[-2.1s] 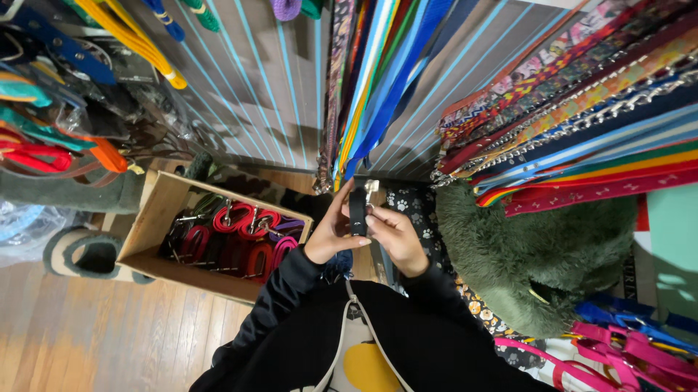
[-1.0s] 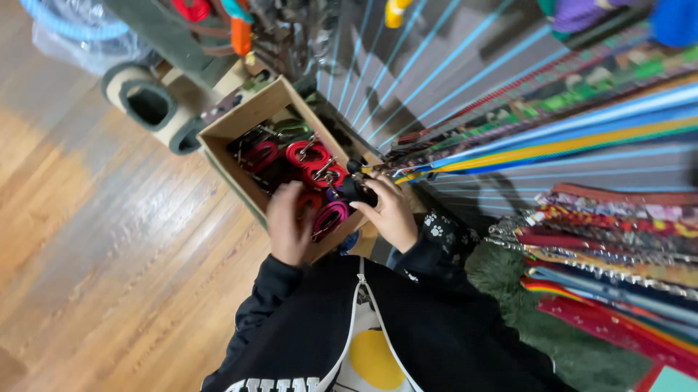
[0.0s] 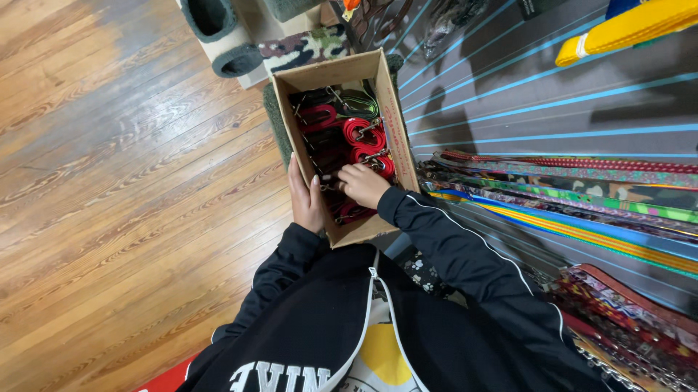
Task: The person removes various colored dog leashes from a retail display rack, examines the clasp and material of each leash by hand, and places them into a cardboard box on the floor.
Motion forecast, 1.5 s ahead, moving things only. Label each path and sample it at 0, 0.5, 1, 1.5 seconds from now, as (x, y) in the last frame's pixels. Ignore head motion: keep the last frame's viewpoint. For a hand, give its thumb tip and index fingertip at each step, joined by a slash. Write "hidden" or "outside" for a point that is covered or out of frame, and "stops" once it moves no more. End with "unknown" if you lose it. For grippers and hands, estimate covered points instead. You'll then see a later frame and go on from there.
left hand: (316, 177)/(294, 155) (316, 180)/(295, 158) (317, 177)/(295, 155) (340, 181)/(328, 157)
right hand: (346, 188)/(343, 185) (347, 200)/(343, 198) (358, 196)/(350, 183) (427, 238)/(424, 223)

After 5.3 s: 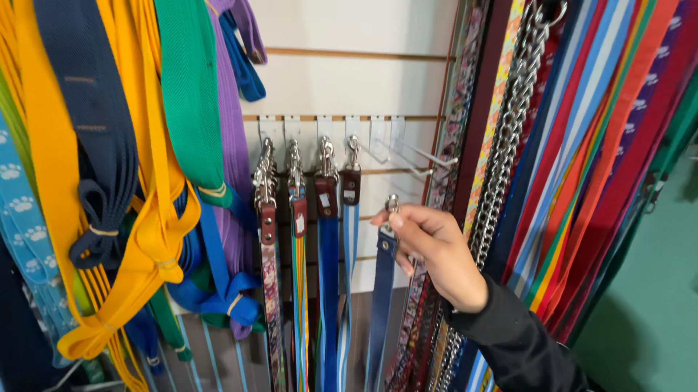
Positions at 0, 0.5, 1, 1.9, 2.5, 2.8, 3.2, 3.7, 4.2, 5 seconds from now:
navy blue leash: (382, 289) outside outside outside outside outside outside outside outside outside
right hand: (394, 217)/(373, 224) (383, 363)/(366, 368) outside outside outside outside outside outside outside outside

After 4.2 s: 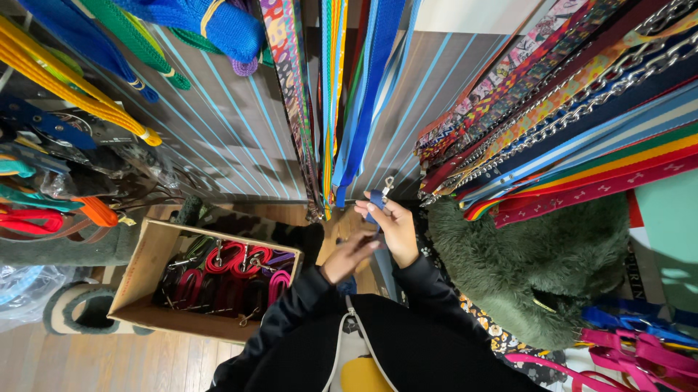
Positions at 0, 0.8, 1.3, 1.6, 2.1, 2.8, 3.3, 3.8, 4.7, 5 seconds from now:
navy blue leash: (375, 211) (364, 223) (359, 227) (362, 226) (378, 204) (359, 221) (369, 224) (365, 219) (347, 230) (366, 208)
left hand: (377, 240)/(380, 230) (360, 227)/(362, 223) (356, 186)/(368, 179) (360, 210)/(364, 198) (370, 235)/(368, 216) (359, 211)/(365, 203) (365, 222)/(364, 212) (373, 262)/(370, 246) (354, 213)/(349, 203) (349, 234)/(348, 224)
right hand: (368, 205)/(364, 191) (354, 216)/(350, 208) (344, 228)/(340, 226) (352, 218)/(349, 220) (388, 199)/(375, 188) (352, 232)/(344, 218) (378, 213)/(358, 208) (362, 225)/(357, 198) (361, 225)/(338, 224) (371, 208)/(362, 191)

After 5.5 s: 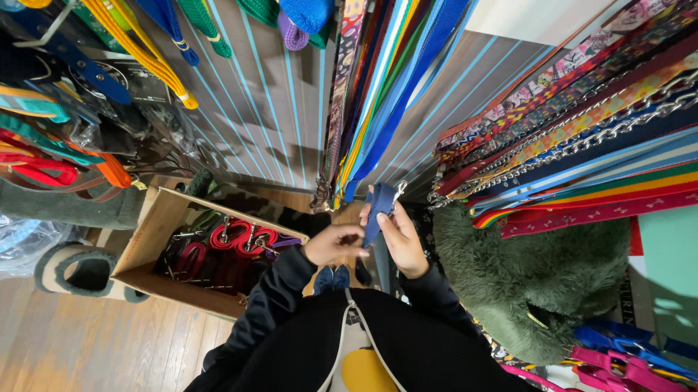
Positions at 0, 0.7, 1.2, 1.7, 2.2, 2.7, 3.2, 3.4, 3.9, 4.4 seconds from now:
navy blue leash: (380, 210) (332, 223) (294, 238) (282, 256) (269, 267) (255, 246) (234, 256) (237, 269) (235, 275) (230, 275)
left hand: (371, 256)/(370, 242) (329, 223)/(334, 200) (286, 222)/(263, 195) (281, 246)/(273, 236) (262, 260)/(258, 248) (257, 278)/(259, 263) (271, 296)/(270, 302) (271, 296)/(269, 304) (271, 295)/(269, 304) (278, 299)/(273, 306)
right hand: (380, 215)/(373, 189) (334, 239)/(321, 219) (295, 259)/(282, 249) (276, 268)/(271, 254) (269, 261)/(263, 252) (243, 254)/(242, 243) (246, 268)/(235, 263) (252, 273)/(240, 274) (259, 282)/(242, 281) (253, 278)/(244, 279)

